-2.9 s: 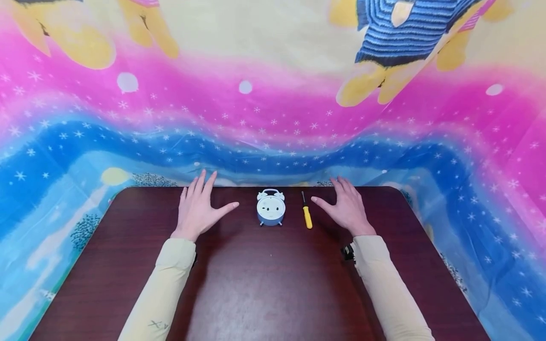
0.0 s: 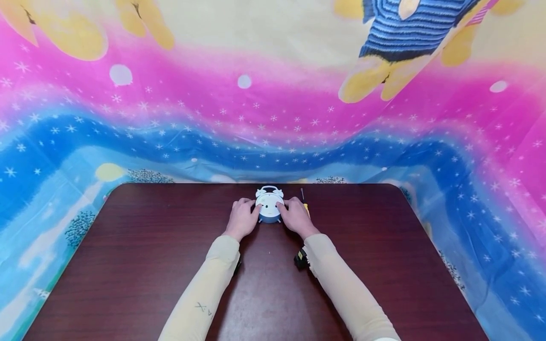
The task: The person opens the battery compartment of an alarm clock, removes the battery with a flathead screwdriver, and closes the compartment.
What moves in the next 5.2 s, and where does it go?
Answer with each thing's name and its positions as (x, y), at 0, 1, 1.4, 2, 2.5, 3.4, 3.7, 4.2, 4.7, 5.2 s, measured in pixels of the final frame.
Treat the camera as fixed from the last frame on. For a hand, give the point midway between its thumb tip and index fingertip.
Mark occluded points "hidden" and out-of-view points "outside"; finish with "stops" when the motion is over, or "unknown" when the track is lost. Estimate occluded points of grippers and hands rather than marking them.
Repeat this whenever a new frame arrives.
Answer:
white twin-bell alarm clock: (270, 206) (268, 204) (268, 209) (269, 212) (269, 213) (268, 227) (268, 230) stops
left hand: (260, 204) (259, 201) (259, 204) (259, 206) (259, 207) (258, 220) (257, 224) (257, 225) (256, 222) (256, 220)
right hand: (282, 202) (283, 199) (283, 203) (284, 206) (284, 208) (282, 222) stops

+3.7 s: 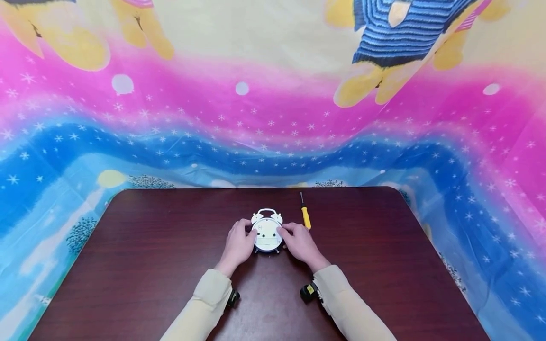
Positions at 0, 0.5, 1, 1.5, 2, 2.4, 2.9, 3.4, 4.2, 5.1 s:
left hand: (256, 227) (256, 228) (255, 225) (255, 224) (266, 229) stops
right hand: (280, 228) (280, 229) (279, 228) (279, 228) (281, 224) (275, 224) (268, 238) (267, 239) (267, 242) (273, 244)

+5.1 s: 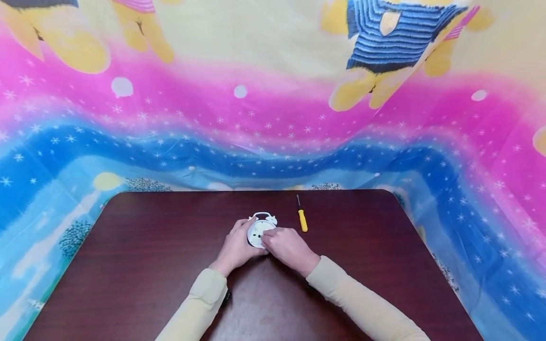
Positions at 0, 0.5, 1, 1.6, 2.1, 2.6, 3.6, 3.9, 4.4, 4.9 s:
small white battery cover: (259, 242) (259, 241) (258, 239) (259, 237) (259, 240) (260, 242) (259, 239) (261, 236) (264, 233) (274, 223)
right hand: (270, 245) (269, 244) (266, 242) (263, 242) (263, 241) (265, 240) (265, 241) (266, 236) (269, 232) (277, 225)

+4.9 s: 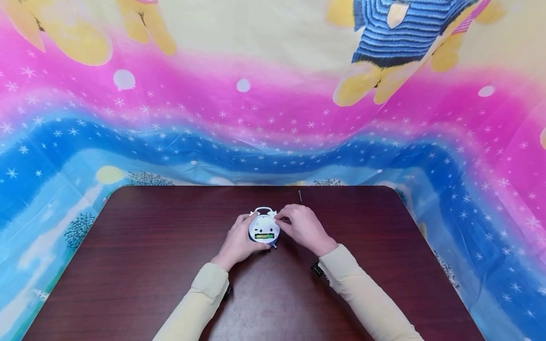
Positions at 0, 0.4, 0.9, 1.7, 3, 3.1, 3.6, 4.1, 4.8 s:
small white battery cover: (276, 219) (282, 213) (294, 210) (316, 204) (336, 200) (336, 200) (335, 206) stops
right hand: (278, 221) (286, 216) (298, 214) (319, 207) (341, 203) (341, 204) (341, 208) stops

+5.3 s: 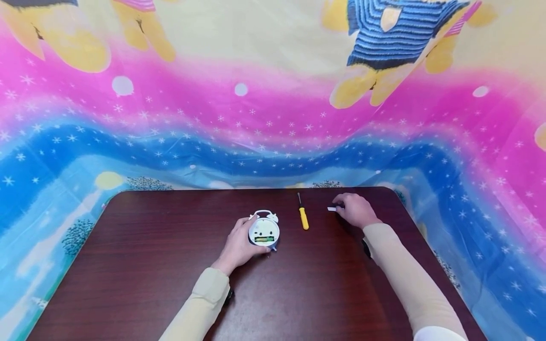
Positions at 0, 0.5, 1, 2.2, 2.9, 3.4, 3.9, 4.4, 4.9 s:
right hand: (338, 206) (332, 205) (324, 204) (304, 211) (304, 208) stops

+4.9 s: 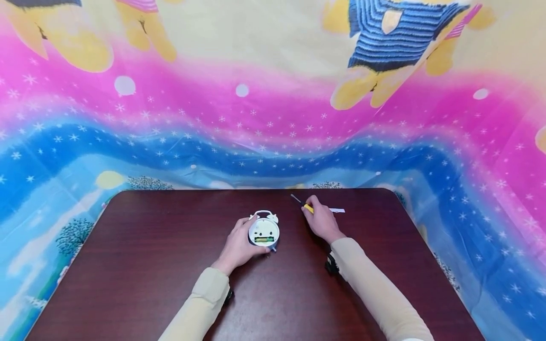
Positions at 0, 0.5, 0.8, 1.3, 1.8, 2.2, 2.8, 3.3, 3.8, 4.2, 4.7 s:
yellow-handled screwdriver: (307, 207) (307, 207) (306, 207) (304, 208) (303, 209) (301, 212) (300, 216) (299, 217) (297, 220) (294, 225) (293, 228)
right hand: (307, 207) (306, 208) (304, 209) (302, 209) (300, 211) (299, 213) (299, 218) (298, 220) (295, 223) (293, 229) (292, 232)

